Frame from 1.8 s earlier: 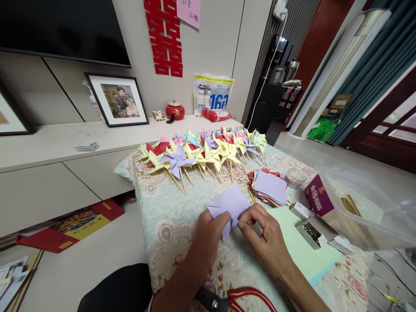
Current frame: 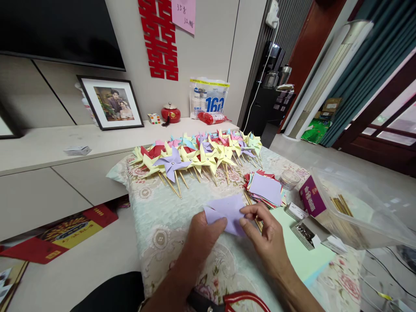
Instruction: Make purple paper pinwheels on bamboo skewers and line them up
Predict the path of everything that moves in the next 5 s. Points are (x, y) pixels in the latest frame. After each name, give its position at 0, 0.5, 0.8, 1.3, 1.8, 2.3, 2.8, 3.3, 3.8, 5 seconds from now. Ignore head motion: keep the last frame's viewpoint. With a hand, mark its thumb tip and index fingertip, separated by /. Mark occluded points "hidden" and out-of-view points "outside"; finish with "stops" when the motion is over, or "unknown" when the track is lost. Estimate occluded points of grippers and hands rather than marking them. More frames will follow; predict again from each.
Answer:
purple paper pinwheel: (226, 214) (229, 241) (233, 242) (236, 243) (238, 222) (236, 224) (230, 221) (218, 213) (221, 212) (227, 217)
left hand: (228, 220)/(229, 222) (219, 242)/(226, 246) (222, 245)/(229, 249) (227, 242)/(229, 245) (239, 225)/(238, 219) (243, 230)/(247, 225) (233, 223)/(235, 219) (222, 214)/(218, 219) (225, 216)/(220, 221) (234, 225)/(234, 228)
right hand: (242, 218)/(240, 215) (242, 226)/(235, 197) (232, 244)/(230, 202) (239, 243)/(230, 202) (242, 227)/(243, 192) (240, 229)/(240, 195) (242, 221)/(245, 194) (233, 236)/(224, 239) (231, 238)/(227, 243) (240, 228)/(241, 237)

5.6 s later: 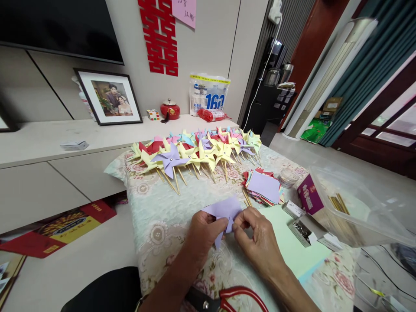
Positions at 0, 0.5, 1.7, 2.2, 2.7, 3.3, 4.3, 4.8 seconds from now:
purple paper pinwheel: (225, 213) (224, 215) (230, 239) (233, 243) (234, 237) (238, 220) (218, 212) (222, 212)
left hand: (232, 221)/(233, 220) (231, 223)/(232, 221) (221, 243)/(228, 243) (222, 246)/(228, 243) (229, 240)/(228, 231) (246, 224)/(245, 219) (220, 211)/(216, 217) (224, 217)/(221, 221)
right hand: (240, 226)/(239, 233) (239, 228)/(237, 233) (239, 225)/(232, 196) (232, 243)/(230, 199) (235, 238)/(231, 200) (241, 220)/(245, 192) (231, 234)/(220, 236) (231, 233)/(226, 239)

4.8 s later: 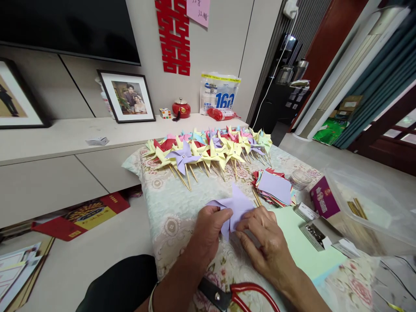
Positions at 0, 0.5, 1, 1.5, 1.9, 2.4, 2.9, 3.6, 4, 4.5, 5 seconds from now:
purple paper pinwheel: (234, 209) (238, 212) (240, 214) (240, 215) (240, 215) (239, 214) (240, 233) (243, 239) (244, 240) (245, 240) (248, 221)
left hand: (237, 214)/(233, 217) (241, 218)/(238, 217) (242, 219)/(235, 219) (242, 219)/(235, 221) (243, 221)/(236, 223) (241, 222)/(241, 222) (232, 236)/(237, 236) (234, 241)/(239, 243) (236, 242)/(234, 242) (239, 241)/(237, 239) (246, 215)/(244, 214)
right hand: (243, 230)/(238, 235) (248, 225)/(249, 235) (248, 224)/(250, 234) (249, 226)/(249, 234) (249, 227)/(249, 234) (245, 224)/(248, 234) (247, 230)/(242, 196) (245, 239)/(242, 194) (249, 243)/(241, 196) (252, 244)/(240, 198) (252, 223)/(254, 191)

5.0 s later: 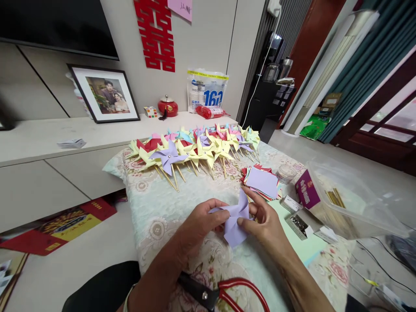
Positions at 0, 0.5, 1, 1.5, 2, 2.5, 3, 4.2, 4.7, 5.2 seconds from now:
purple paper pinwheel: (235, 218) (234, 217) (221, 210) (217, 207) (220, 208) (225, 211) (227, 211) (226, 212) (227, 211) (219, 206)
left hand: (231, 213)/(231, 211) (240, 221)/(242, 213) (223, 208)/(224, 210) (219, 206)/(215, 212) (224, 210)/(222, 214) (229, 216)/(225, 219) (230, 217)/(228, 214) (232, 217)/(229, 218) (232, 217)/(231, 217) (221, 205)/(222, 205)
right hand: (238, 220)/(241, 187) (235, 219)/(239, 191) (237, 215)/(240, 192) (232, 225)/(222, 228) (233, 223)/(229, 228) (233, 218)/(236, 228) (234, 218)/(236, 228) (236, 220)/(236, 229) (236, 218)/(236, 229) (287, 197)/(284, 195)

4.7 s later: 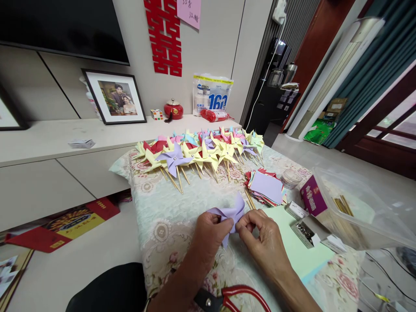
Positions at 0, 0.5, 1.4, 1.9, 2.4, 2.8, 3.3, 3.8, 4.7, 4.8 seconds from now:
purple paper pinwheel: (231, 216) (224, 210) (225, 212) (226, 212) (225, 212) (225, 212) (226, 212) stops
left hand: (237, 221)/(236, 222) (226, 209)/(227, 209) (228, 212)/(227, 213) (228, 212)/(228, 214) (229, 213)/(230, 215) (229, 213)/(229, 213) (229, 213)/(228, 216) (229, 213)/(230, 213) (231, 215)/(231, 218) (232, 215)/(233, 217)
right hand: (241, 223)/(241, 234) (293, 203)/(290, 202) (315, 233)/(313, 240) (312, 230)/(309, 238) (313, 232)/(308, 238) (311, 227)/(309, 234) (308, 226)/(305, 235) (307, 222)/(310, 234) (244, 217)/(242, 226) (241, 219)/(239, 227)

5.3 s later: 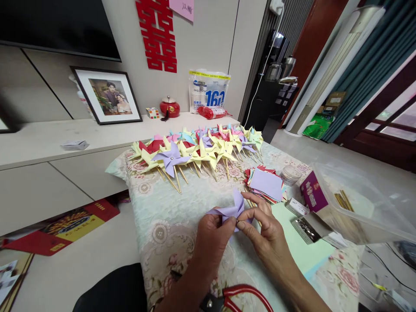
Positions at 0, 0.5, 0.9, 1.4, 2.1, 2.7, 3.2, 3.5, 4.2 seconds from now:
purple paper pinwheel: (233, 214) (234, 214) (233, 214) (235, 215) (240, 217) (240, 216) (240, 217) stops
left hand: (238, 218)/(239, 214) (239, 221)/(237, 217) (236, 220)/(234, 221) (236, 221)/(234, 222) (238, 222)/(234, 224) (240, 221)/(233, 224) (241, 223)/(234, 224) (242, 223)/(234, 225) (251, 223)/(240, 226)
right hand: (240, 218)/(238, 225) (243, 217)/(241, 226) (242, 218)/(241, 226) (241, 219)/(240, 226) (241, 217)/(255, 188) (241, 219)/(249, 193) (241, 218)/(246, 196) (241, 219)/(244, 197) (243, 218)/(244, 200)

